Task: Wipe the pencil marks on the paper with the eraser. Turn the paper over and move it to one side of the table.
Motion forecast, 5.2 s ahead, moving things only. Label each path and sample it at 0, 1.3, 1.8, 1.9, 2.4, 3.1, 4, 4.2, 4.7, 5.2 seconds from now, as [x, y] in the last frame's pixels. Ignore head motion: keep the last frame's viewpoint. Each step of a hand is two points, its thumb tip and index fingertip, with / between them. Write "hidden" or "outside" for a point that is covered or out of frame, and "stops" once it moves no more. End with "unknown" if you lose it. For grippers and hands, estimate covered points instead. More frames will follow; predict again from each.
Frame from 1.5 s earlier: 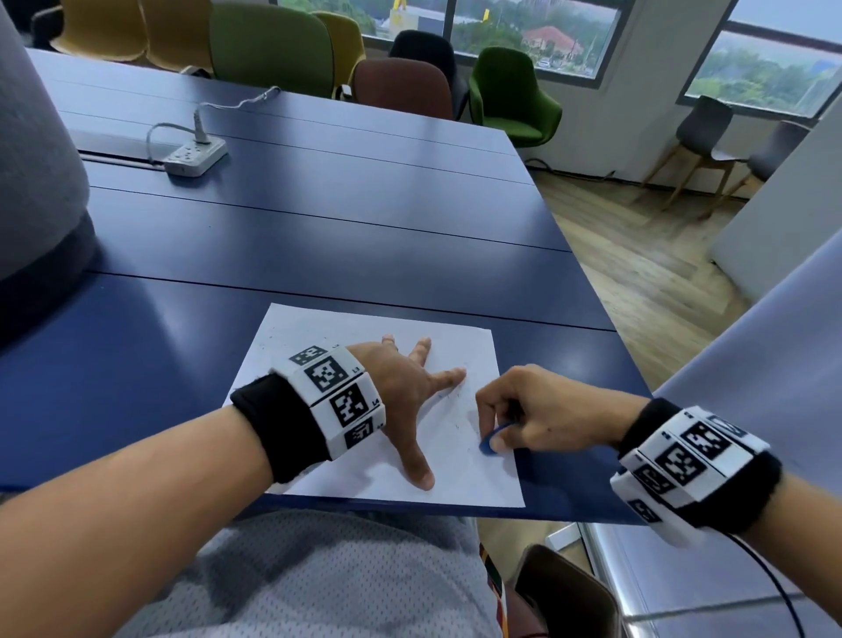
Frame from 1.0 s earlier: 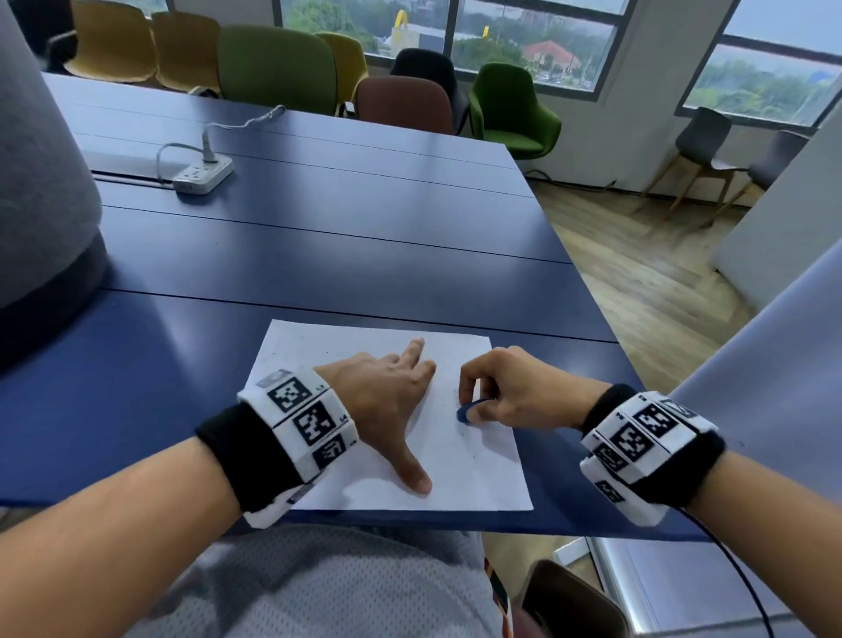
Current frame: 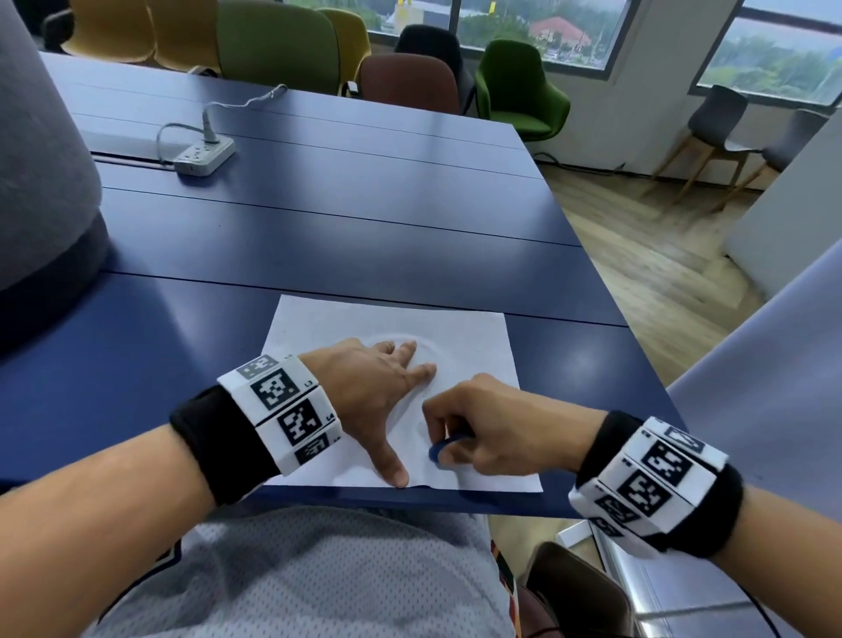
white sheet of paper: [395, 388] [394, 391] [392, 387] [389, 387] [393, 382] [383, 358] [367, 236] [367, 239] [350, 223] [415, 210]
blue eraser: [442, 450] [463, 405] [503, 349] [516, 344] hidden hidden [530, 318] [530, 318] [530, 318] [507, 287]
left hand: [408, 484]/[437, 358] [404, 484]/[438, 356] [395, 475]/[433, 349] [392, 475]/[431, 349] [382, 465]/[423, 349] [268, 284]/[251, 252] [217, 228]/[215, 226] [222, 245]/[223, 242] [206, 161]/[205, 163] [316, 163]/[315, 164]
right hand: [435, 452]/[445, 448] [455, 407]/[469, 403] [506, 349]/[516, 351] [515, 345]/[526, 349] [511, 316]/[516, 306] [500, 311]/[496, 295] [501, 230]/[503, 170] [489, 249]/[488, 192] [497, 262]/[526, 203] [513, 297]/[522, 302]

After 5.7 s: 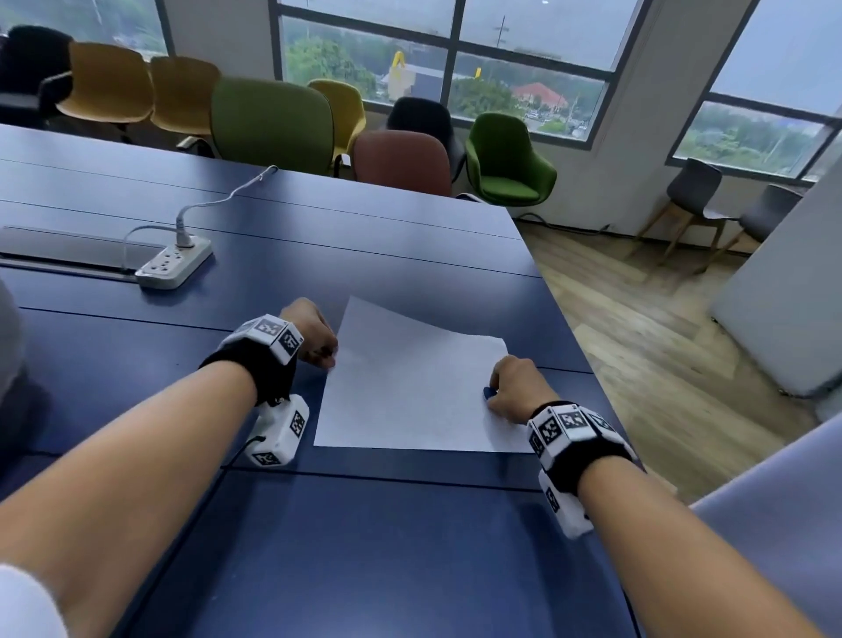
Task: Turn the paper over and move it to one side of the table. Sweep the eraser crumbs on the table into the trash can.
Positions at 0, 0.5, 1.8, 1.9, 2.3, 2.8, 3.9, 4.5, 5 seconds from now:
left hand: [328, 361]/[328, 358] [217, 486]/[176, 442] [390, 599]/[336, 487] outside/[403, 511] [364, 622]/[303, 505] outside/[375, 580] [307, 575]/[237, 492] [593, 579]/[529, 499] outside/[477, 579]
right hand: [489, 390]/[496, 387] [504, 471]/[517, 448] outside outside outside outside outside outside outside

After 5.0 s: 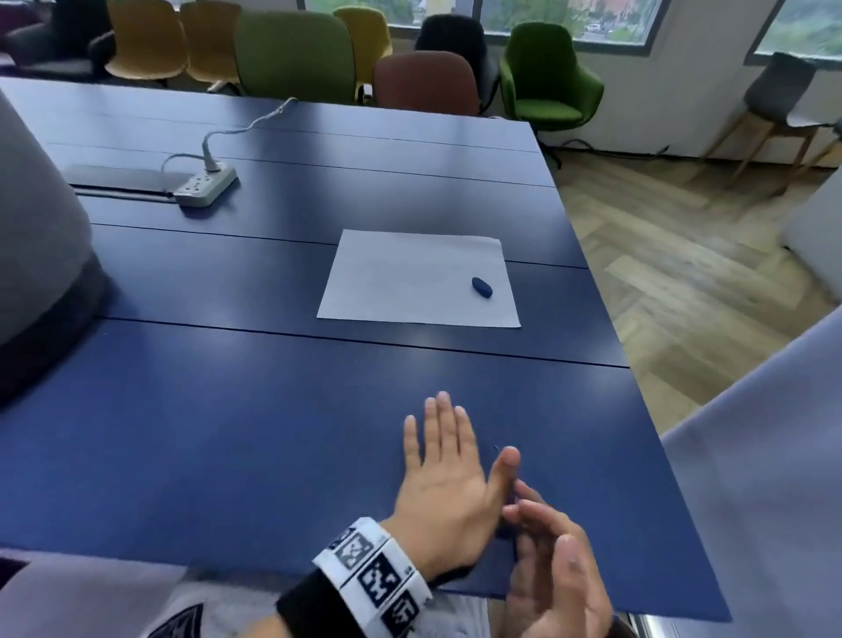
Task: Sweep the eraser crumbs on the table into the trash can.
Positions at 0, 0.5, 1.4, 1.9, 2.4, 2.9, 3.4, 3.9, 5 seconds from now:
left hand: [503, 441]/[441, 407] [303, 338]/[360, 341] [392, 370]/[383, 336] [526, 446]/[519, 387] [539, 382]/[538, 345] [543, 383]/[525, 347] [602, 394]/[584, 379] [533, 332]/[519, 315] [509, 464]/[524, 373]
right hand: [563, 523]/[517, 503] [375, 519]/[399, 483] [414, 493]/[461, 458] [480, 550]/[507, 506] [500, 522]/[525, 460] [467, 496]/[496, 412] [486, 515]/[530, 484] [502, 463]/[546, 405] unknown

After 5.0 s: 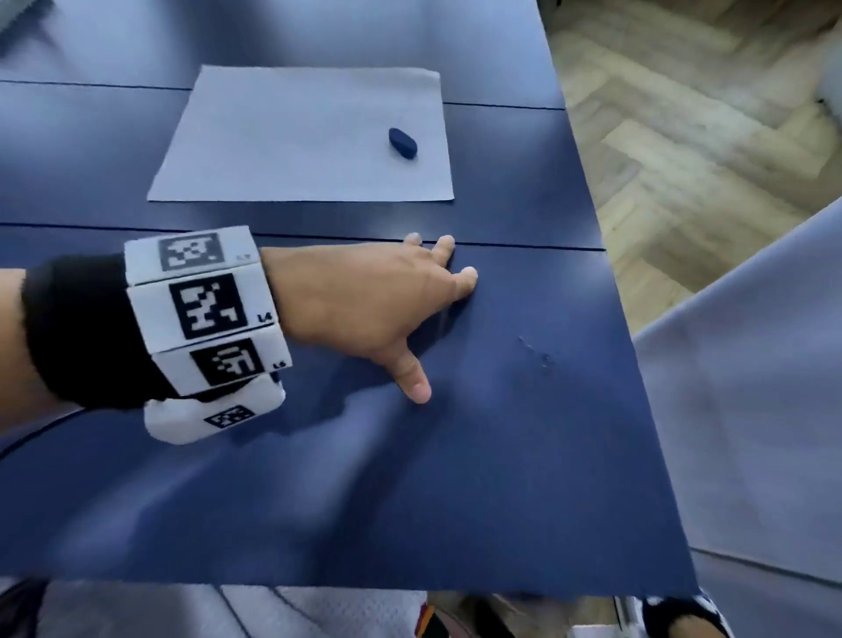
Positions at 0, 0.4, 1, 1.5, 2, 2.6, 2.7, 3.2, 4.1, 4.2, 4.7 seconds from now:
brown trash can: hidden hidden [644, 420] [730, 406] [751, 410] [721, 446] [719, 450] [716, 462] [678, 462] [674, 464] [671, 481]

